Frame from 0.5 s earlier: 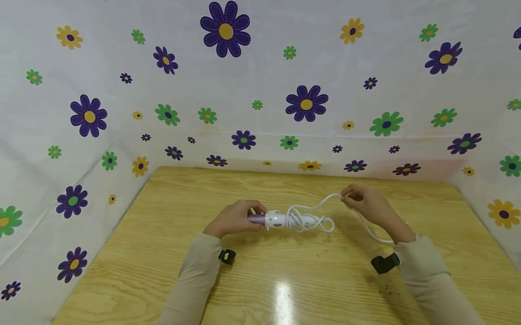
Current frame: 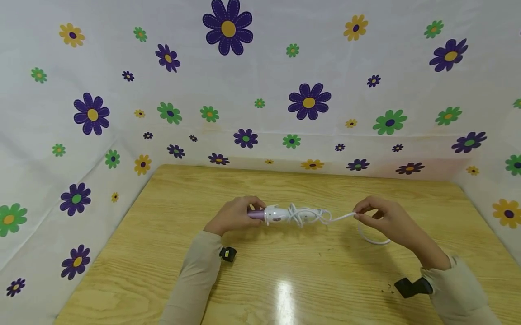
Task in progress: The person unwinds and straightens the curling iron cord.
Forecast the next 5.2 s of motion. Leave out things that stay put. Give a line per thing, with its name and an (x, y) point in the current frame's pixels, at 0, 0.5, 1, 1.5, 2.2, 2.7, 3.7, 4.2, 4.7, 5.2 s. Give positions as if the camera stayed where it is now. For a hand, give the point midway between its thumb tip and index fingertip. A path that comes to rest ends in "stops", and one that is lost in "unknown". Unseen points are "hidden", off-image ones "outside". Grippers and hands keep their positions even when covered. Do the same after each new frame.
right hand: (352, 213) (359, 232) (365, 230) (362, 226) (329, 216) (323, 221) (334, 219) (339, 205) (354, 220) (363, 226)

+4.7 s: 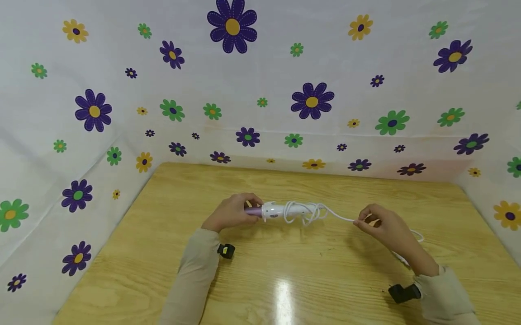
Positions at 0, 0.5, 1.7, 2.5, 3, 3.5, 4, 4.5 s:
right hand: (355, 220) (365, 227) (328, 218) (331, 226) (337, 205) (346, 205) (367, 235) (367, 233)

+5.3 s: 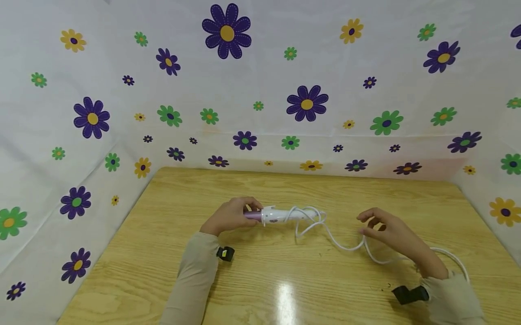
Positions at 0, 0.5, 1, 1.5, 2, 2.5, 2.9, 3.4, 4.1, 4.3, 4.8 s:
right hand: (356, 222) (322, 225) (313, 230) (319, 231) (329, 227) (333, 207) (338, 206) (355, 222) (351, 217) (338, 211) (324, 214)

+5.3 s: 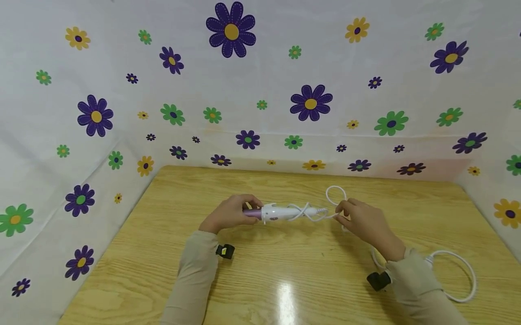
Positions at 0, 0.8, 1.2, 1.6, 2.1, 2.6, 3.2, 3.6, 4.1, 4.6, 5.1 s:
right hand: (336, 215) (333, 202) (342, 213) (360, 229) (355, 227) (328, 213) (312, 219) (311, 223) (318, 229) (319, 227) (330, 214)

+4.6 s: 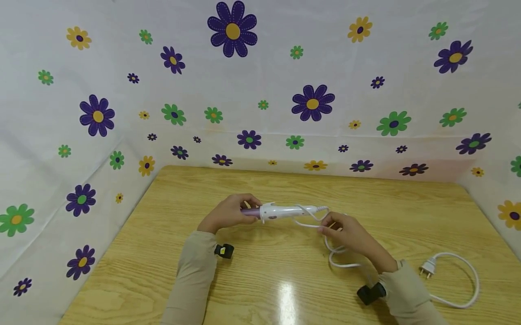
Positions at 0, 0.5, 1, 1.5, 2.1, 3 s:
white and purple curling iron with cord: (281, 211) (284, 215) (275, 215) (243, 212) (236, 217) (235, 212)
left hand: (261, 211) (264, 214) (256, 214) (228, 213) (220, 216) (220, 210)
right hand: (320, 227) (332, 215) (347, 212) (379, 213) (369, 216) (363, 247)

